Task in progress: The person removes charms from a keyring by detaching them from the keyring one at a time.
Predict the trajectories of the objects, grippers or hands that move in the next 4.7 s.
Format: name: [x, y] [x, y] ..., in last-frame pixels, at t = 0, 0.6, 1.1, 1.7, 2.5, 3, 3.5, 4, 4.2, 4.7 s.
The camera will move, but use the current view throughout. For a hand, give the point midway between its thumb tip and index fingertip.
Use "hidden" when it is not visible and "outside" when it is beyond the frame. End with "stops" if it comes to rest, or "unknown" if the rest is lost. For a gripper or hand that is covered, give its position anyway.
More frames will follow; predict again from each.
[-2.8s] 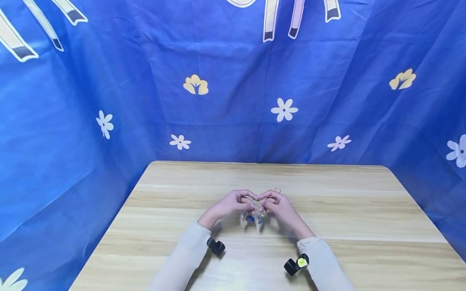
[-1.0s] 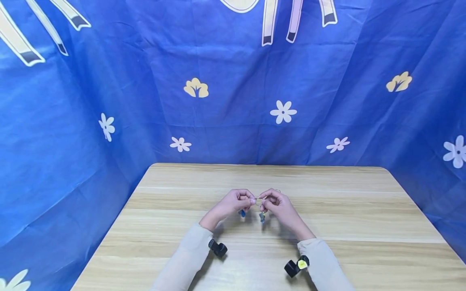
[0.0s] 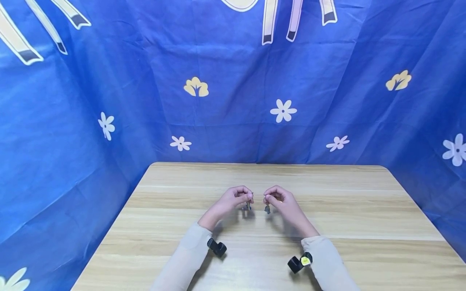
metal keyring with keys: [249, 203] [246, 203] [244, 200] [242, 201] [240, 201] [240, 202] [245, 203] [248, 203] stops
slim blue-gray figure charm: [267, 209] [282, 206] [293, 205] stops
round blue cartoon charm: [245, 209] [248, 212] [246, 210] [242, 210] [241, 209] [242, 207] [248, 208] [251, 210] [253, 210] [261, 218]
right hand: [254, 197] [272, 193] [285, 193] [284, 186] [292, 181] [288, 175] [256, 189] [242, 201] [241, 200] [241, 208]

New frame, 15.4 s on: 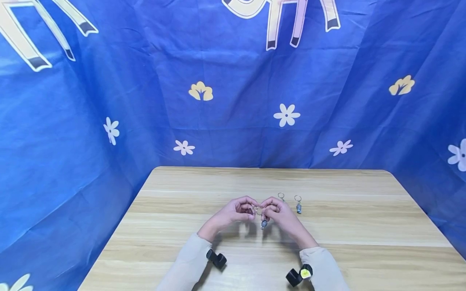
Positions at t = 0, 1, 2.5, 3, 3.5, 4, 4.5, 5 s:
round blue cartoon charm: [264, 223] [262, 221] [262, 227] [263, 224] [265, 223] [266, 214] [266, 216] [265, 210]
left hand: [244, 213] [241, 211] [243, 214] [242, 212] [236, 209] [235, 203] [237, 205] [237, 201]
right hand: [249, 211] [247, 209] [248, 214] [250, 212] [250, 213] [253, 204] [255, 205] [256, 196]

